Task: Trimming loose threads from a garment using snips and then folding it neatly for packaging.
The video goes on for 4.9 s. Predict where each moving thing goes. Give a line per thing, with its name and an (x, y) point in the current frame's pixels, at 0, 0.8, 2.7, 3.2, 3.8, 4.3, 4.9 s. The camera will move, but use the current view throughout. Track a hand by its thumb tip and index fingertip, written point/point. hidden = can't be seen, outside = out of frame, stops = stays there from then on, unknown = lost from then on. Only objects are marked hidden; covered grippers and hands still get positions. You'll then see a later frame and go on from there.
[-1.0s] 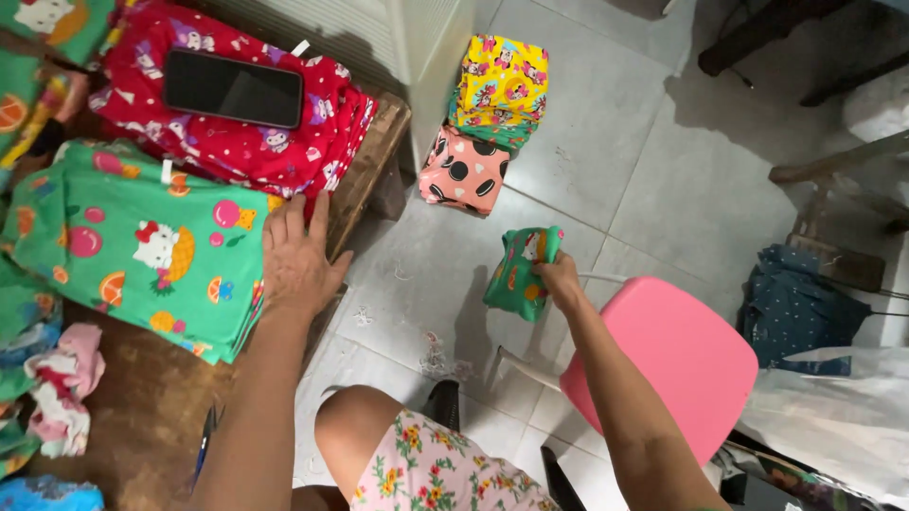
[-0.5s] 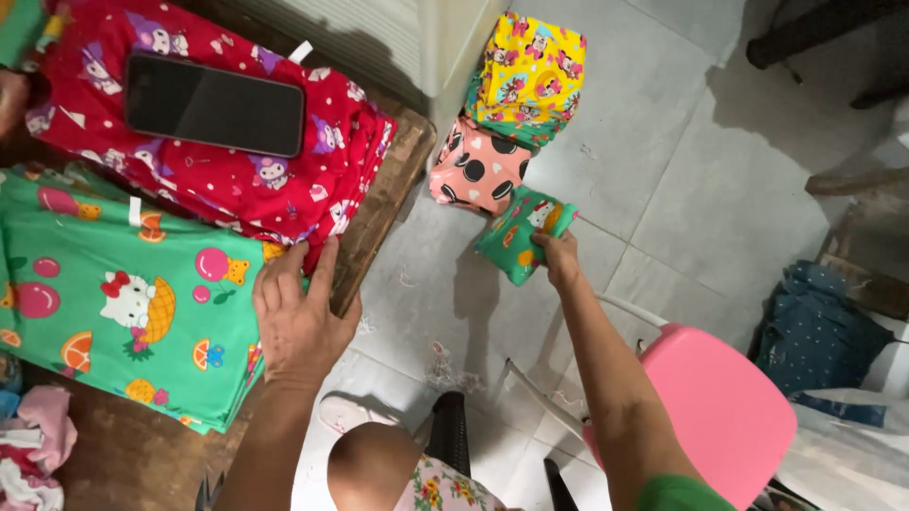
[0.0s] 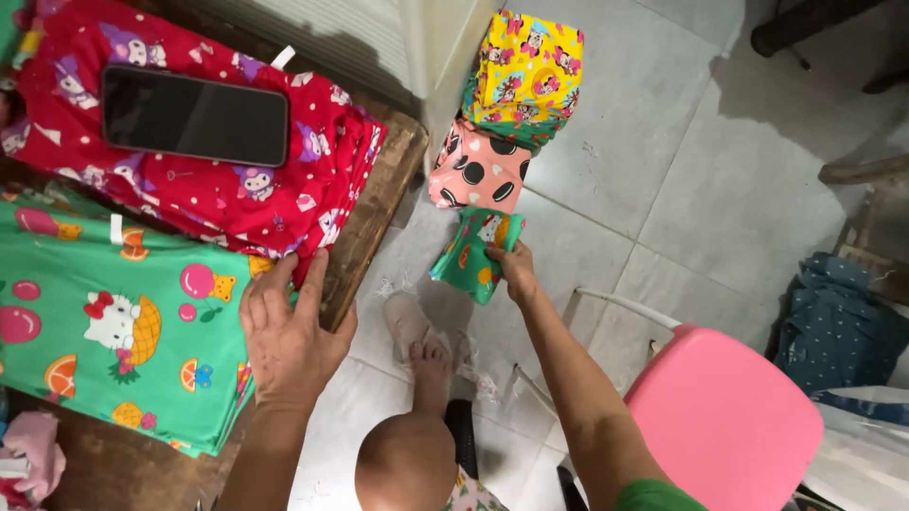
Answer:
folded green Hello Kitty garment: (477, 253) (488, 151) (490, 140) (490, 140) (490, 140) (490, 140) (501, 120)
folded yellow Minnie Mouse garment: (527, 65) (527, 65) (532, 77) (473, 234) (439, 250) stops
left hand: (344, 292)/(321, 252) (377, 269)/(347, 226) (370, 256)/(341, 219) (375, 253)/(350, 222) (367, 256)/(340, 224) (375, 252)/(345, 219) (381, 236)/(344, 217)
right hand: (484, 247)/(491, 240) (512, 172)/(518, 165) (559, 59)/(572, 60) (503, 207)/(511, 198) (471, 232)/(487, 223) (452, 211)/(467, 197) (508, 127)/(512, 119)

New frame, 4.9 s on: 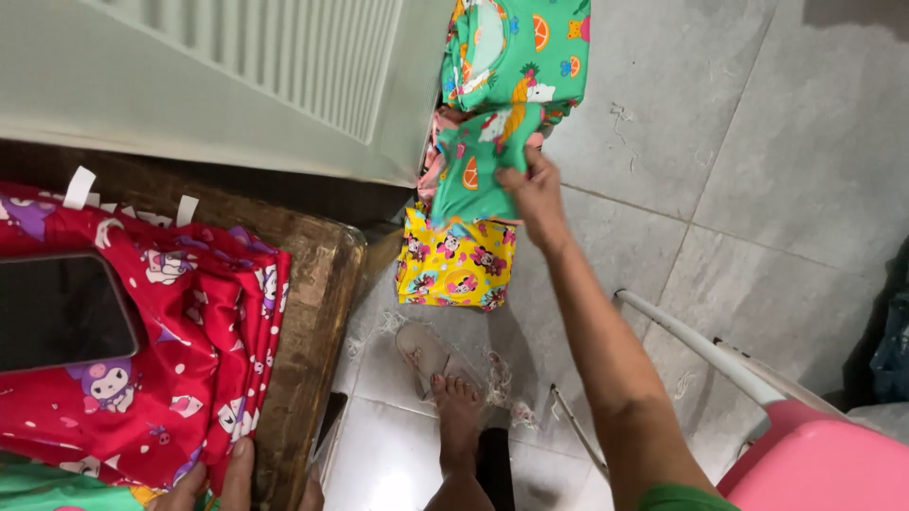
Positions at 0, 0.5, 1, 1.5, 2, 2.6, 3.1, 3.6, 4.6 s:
folded green Hello Kitty garment: (483, 163) (526, 9) (522, 41) (512, 29) (515, 35) (371, 468) stops
left hand: (306, 455)/(251, 423) (418, 399)/(431, 383) (465, 427)/(470, 388) (467, 414)/(470, 378) (454, 406)/(438, 386) outside outside outside outside
right hand: (494, 172)/(498, 159) (580, 4)/outside (583, 58)/(590, 75) (557, 42)/(550, 34) (560, 58)/(561, 62) (423, 209)/(445, 181) outside outside outside

